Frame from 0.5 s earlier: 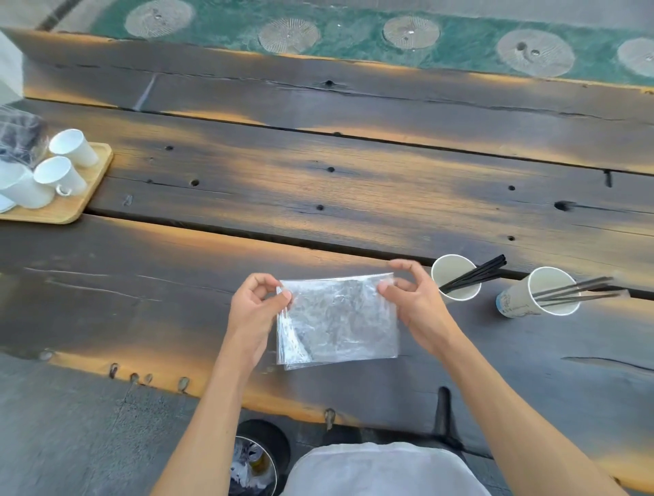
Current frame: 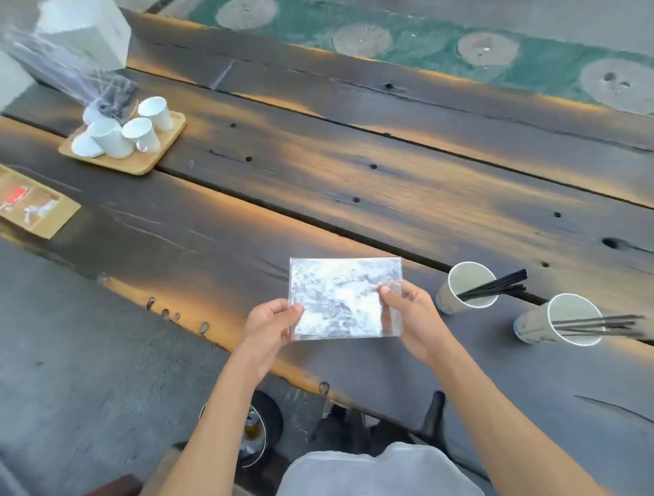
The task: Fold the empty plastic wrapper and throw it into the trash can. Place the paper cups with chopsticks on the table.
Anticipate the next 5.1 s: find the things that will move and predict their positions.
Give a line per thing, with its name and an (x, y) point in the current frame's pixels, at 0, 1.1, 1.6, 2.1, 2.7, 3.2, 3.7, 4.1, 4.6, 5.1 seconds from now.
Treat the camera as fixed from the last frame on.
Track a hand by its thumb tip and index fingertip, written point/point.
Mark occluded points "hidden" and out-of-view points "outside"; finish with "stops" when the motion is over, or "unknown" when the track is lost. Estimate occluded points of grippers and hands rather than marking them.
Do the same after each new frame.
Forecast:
clear plastic wrapper: (345, 298) (224, 437) (231, 429) (222, 434) hidden hidden hidden hidden hidden hidden
left hand: (305, 306)/(304, 318) (245, 473)/(249, 471) (259, 445)/(260, 443) (250, 440)/(254, 440) (115, 409)/(65, 424) (167, 239)/(57, 196) (574, 157)/(517, 58) outside (626, 243)/(578, 166) (488, 322)/(438, 275)
right hand: (380, 289)/(372, 292) (234, 402)/(229, 408) (232, 399)/(231, 404) (227, 404)/(227, 397) (124, 394)/(124, 348) (189, 231)/(203, 141) (574, 158)/outside outside outside (583, 363)/(635, 353)

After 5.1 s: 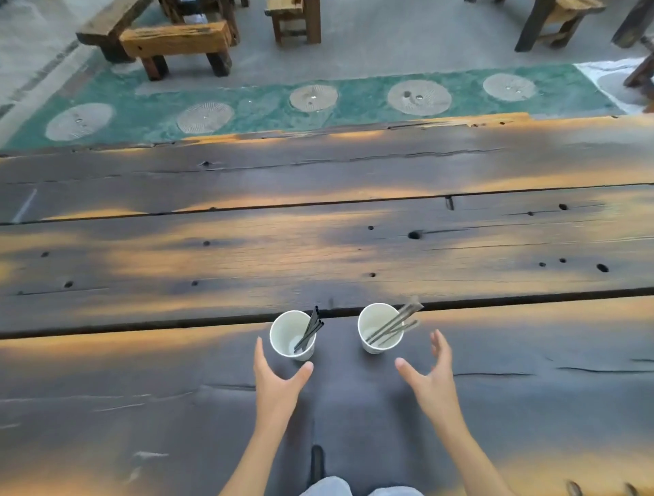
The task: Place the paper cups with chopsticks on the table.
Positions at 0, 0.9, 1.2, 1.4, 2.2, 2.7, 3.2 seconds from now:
paper cup with black sticks: (293, 336) (295, 329) (293, 296) (293, 258) (293, 171) (295, 170) (296, 167)
paper cup with wrapped chopsticks: (379, 328) (379, 328) (382, 292) (381, 254) (360, 168) (354, 170) (351, 166)
left hand: (311, 364)/(260, 338) (319, 340)/(288, 318) (317, 306)/(287, 286) (315, 270)/(286, 249) (310, 178)/(287, 166) (310, 176)/(289, 165) (308, 178)/(269, 168)
right hand: (396, 363)/(432, 332) (361, 343)/(379, 310) (361, 300)/(379, 278) (359, 259)/(381, 235) (344, 170)/(365, 157) (340, 174)/(359, 162) (343, 179)/(371, 160)

